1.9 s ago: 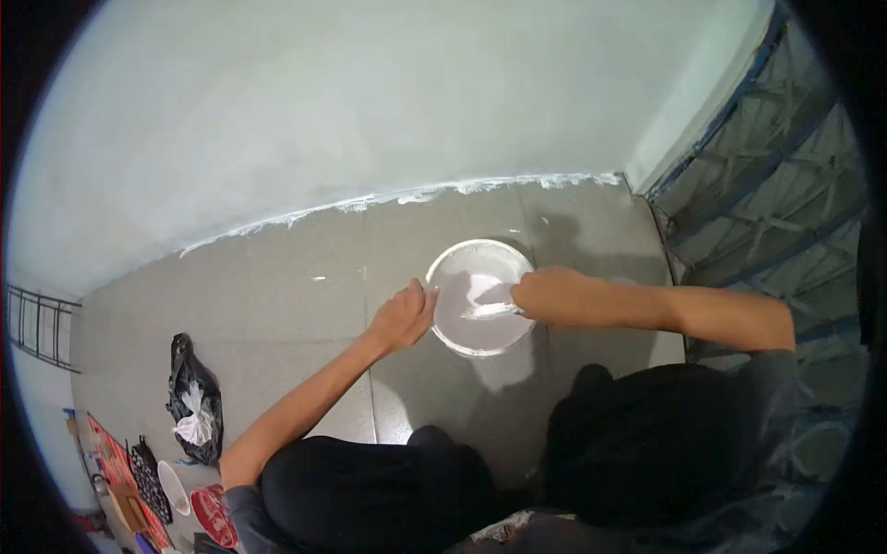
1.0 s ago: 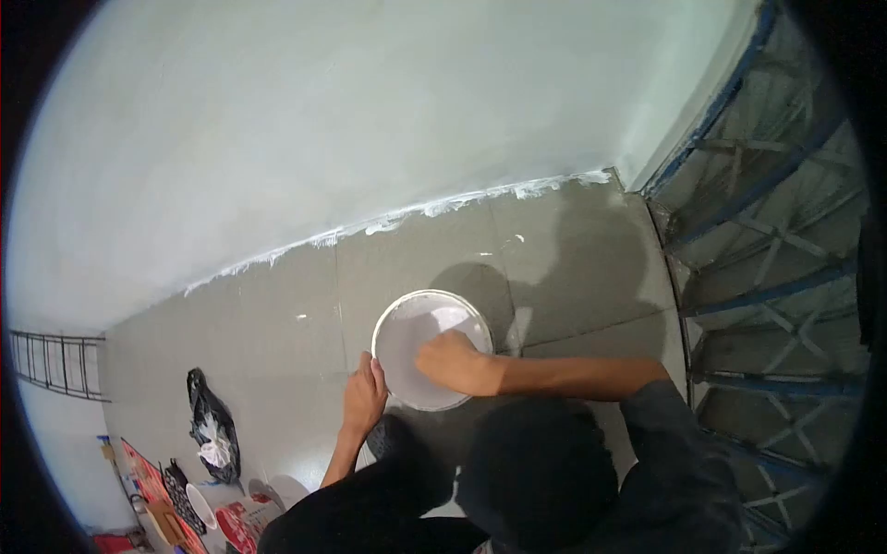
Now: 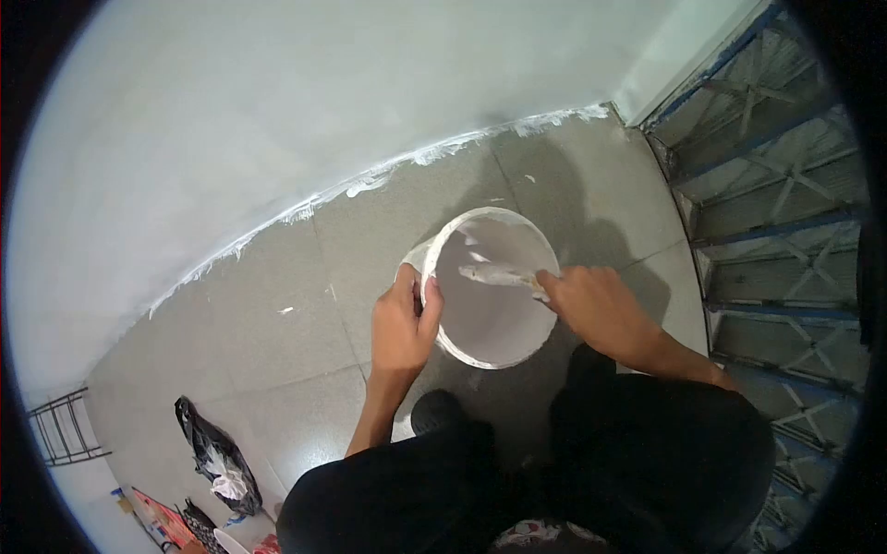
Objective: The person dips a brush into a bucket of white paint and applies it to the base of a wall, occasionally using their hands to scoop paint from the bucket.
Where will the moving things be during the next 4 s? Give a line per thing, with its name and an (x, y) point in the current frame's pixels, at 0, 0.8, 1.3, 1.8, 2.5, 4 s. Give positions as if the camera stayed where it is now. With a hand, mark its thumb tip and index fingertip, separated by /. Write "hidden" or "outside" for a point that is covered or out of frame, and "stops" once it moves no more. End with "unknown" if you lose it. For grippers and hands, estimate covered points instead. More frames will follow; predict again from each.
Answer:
white plastic paint bucket: (485, 288) (506, 297) (501, 306) (508, 305) (446, 290) (458, 299)
wide paint-covered brush: (510, 278) (504, 299) (499, 322) (490, 328) (548, 238) (561, 107)
left hand: (434, 283)/(419, 298) (458, 301)/(445, 307) (462, 310)/(445, 312) (471, 308)/(453, 305) (370, 278)/(370, 296) (386, 304)/(390, 324)
right hand: (549, 297)/(553, 289) (526, 316)/(527, 309) (525, 330)/(523, 326) (512, 339)/(516, 337) (598, 264)/(590, 280) (585, 142)/(579, 159)

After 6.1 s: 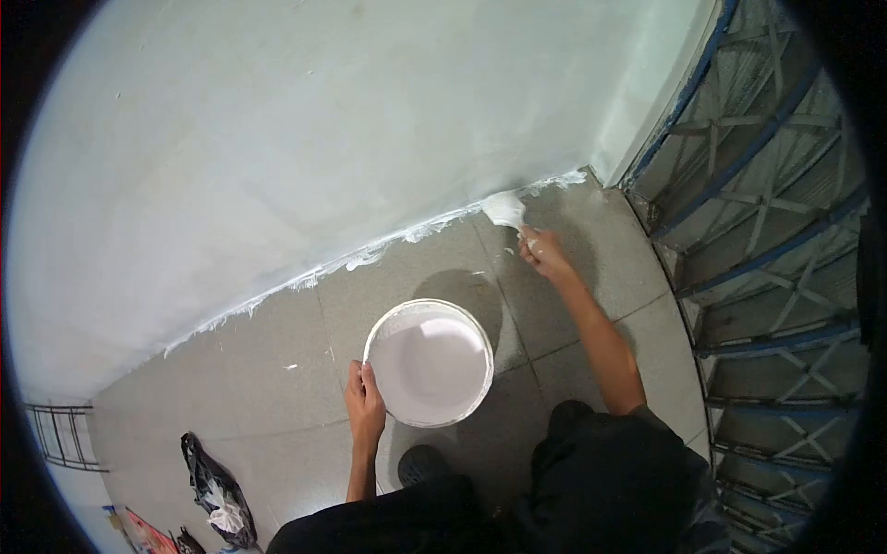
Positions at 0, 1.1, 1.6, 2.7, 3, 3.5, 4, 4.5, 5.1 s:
white plastic paint bucket: (428, 363) (427, 363) (427, 363) (427, 363) (429, 363) (429, 363) (422, 363) (325, 380) (315, 395)
wide paint-covered brush: (510, 216) (474, 218) (497, 219) (521, 211) (512, 199) (501, 215) (537, 206) (397, 363) (335, 417)
left hand: (366, 365)/(371, 382) (364, 365)/(371, 379) (364, 366)/(370, 379) (365, 365)/(372, 382) (365, 365)/(371, 382) (366, 364)/(371, 383) (359, 370)/(363, 384) (270, 372)/(271, 386) (298, 368)/(293, 362)
right hand: (521, 226)/(521, 239) (482, 226)/(481, 238) (511, 230)/(511, 243) (533, 221)/(530, 233) (525, 206)/(523, 219) (513, 224)/(512, 235) (560, 236)/(556, 252) (447, 362)/(473, 368) (344, 422)/(382, 407)

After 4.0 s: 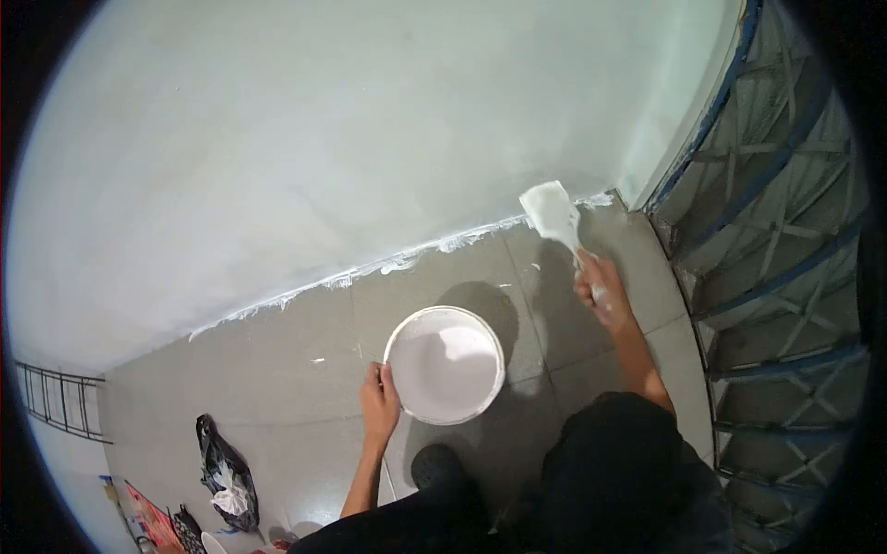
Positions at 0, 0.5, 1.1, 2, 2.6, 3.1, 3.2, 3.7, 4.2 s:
white plastic paint bucket: (443, 364) (351, 372) (341, 385) (353, 385) (357, 383) (356, 382) (354, 383) (353, 377) (356, 383)
wide paint-covered brush: (560, 226) (421, 359) (358, 404) (351, 401) (364, 376) (359, 361) (356, 359) (362, 368) (352, 361)
left hand: (385, 365)/(387, 379) (300, 360)/(299, 373) (328, 357)/(323, 352) (332, 348)/(325, 342) (334, 340)/(324, 334) (337, 338)/(326, 332) (338, 340)/(329, 329) (333, 335)/(325, 327) (340, 341)/(334, 330)
right hand: (579, 256)/(575, 270) (465, 362)/(489, 370) (366, 408)/(403, 398) (355, 406)/(366, 389) (382, 374)/(390, 368) (380, 373)/(383, 372) (371, 373)/(376, 373) (381, 382)/(385, 384) (369, 372)/(372, 372)

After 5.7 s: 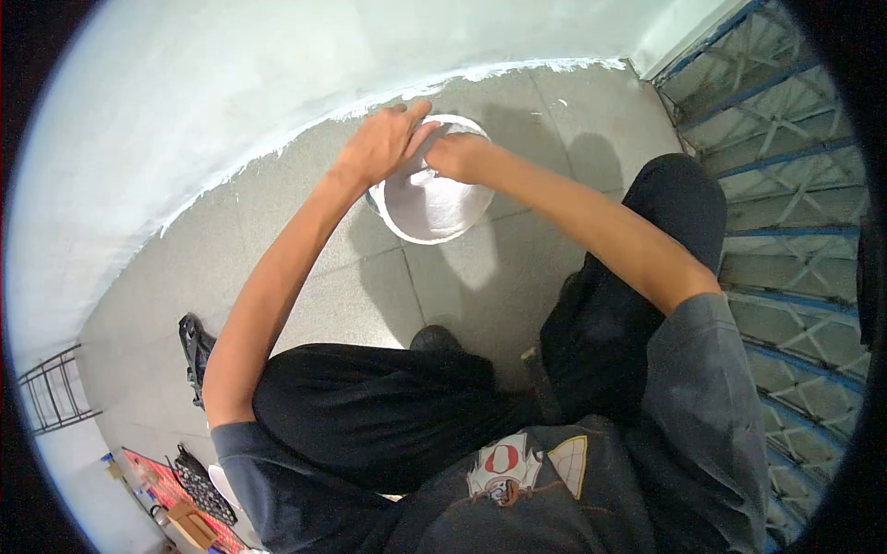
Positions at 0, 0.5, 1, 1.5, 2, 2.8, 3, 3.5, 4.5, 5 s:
white plastic paint bucket: (431, 181) (429, 179) (397, 162) (422, 140) (468, 116) (476, 116) (475, 118) (468, 123) (465, 125) (446, 143)
wide paint-covered brush: (423, 176) (421, 178) (414, 163) (499, 77) (545, 53) (521, 43) (529, 35) (504, 65) (513, 63) (502, 64)
left hand: (433, 123)/(416, 118) (427, 120)/(412, 114) (363, 111)/(350, 120) (373, 103)/(364, 116) (413, 88)/(401, 107) (422, 101)/(410, 119) (421, 106)/(409, 122) (413, 113)/(402, 130) (411, 119)/(404, 137) (389, 140)/(383, 158)
right hand: (432, 172)/(435, 163) (433, 182)/(440, 171) (453, 156)/(476, 171) (564, 94)/(563, 106) (565, 67)/(562, 73) (534, 49)/(533, 57) (549, 49)/(549, 61) (530, 81)/(534, 80) (519, 88)/(521, 91) (525, 85)/(526, 82)

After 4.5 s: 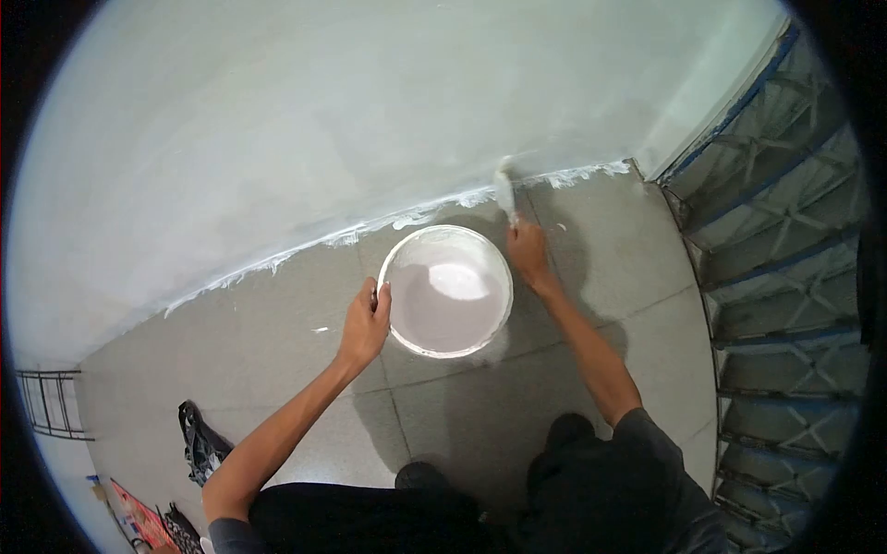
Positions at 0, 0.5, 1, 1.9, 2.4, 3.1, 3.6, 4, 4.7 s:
white plastic paint bucket: (445, 291) (423, 314) (398, 332) stops
wide paint-covered brush: (506, 194) (495, 193) (599, 174) (574, 184) (619, 144) (562, 181) (568, 171) (583, 176) (562, 177)
left hand: (387, 286)/(381, 304) (363, 313)/(359, 329) (340, 332)/(339, 349) stops
right hand: (511, 225)/(513, 226) (518, 217)/(520, 212) (600, 203)/(600, 206) (574, 194)/(572, 207) (633, 173)/(629, 183) (577, 209)/(579, 226) (575, 193)/(571, 202) (589, 186)/(587, 192) (575, 179)/(572, 184)

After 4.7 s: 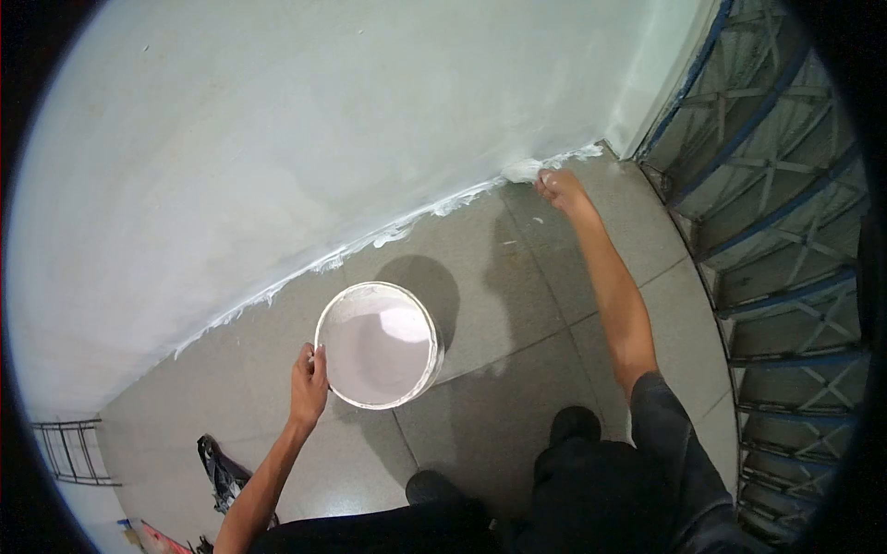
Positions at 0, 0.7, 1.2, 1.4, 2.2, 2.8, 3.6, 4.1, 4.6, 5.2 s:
white plastic paint bucket: (378, 345) (379, 345) (376, 343) (376, 344) (375, 344) (375, 345) (371, 348) (369, 348) (369, 348) (343, 380)
wide paint-covered brush: (525, 172) (529, 176) (498, 164) (507, 143) (473, 178) (470, 200) (462, 175) (428, 205) (416, 180) (421, 199)
left hand: (321, 347)/(321, 366) (321, 347)/(323, 364) (320, 349)/(320, 366) (320, 348)/(320, 365) (320, 348)/(321, 364) (320, 350)/(320, 366) (315, 353)/(313, 369) (316, 356)/(315, 369) (318, 355)/(317, 371) (297, 378)/(296, 390)
right hand: (539, 171)/(536, 178) (553, 165)/(547, 173) (509, 144)/(508, 154) (529, 122)/(524, 135) (484, 158)/(481, 167) (486, 193)/(485, 203) (500, 186)/(506, 187) (452, 196)/(455, 198) (438, 170)/(436, 168) (453, 194)/(455, 195)

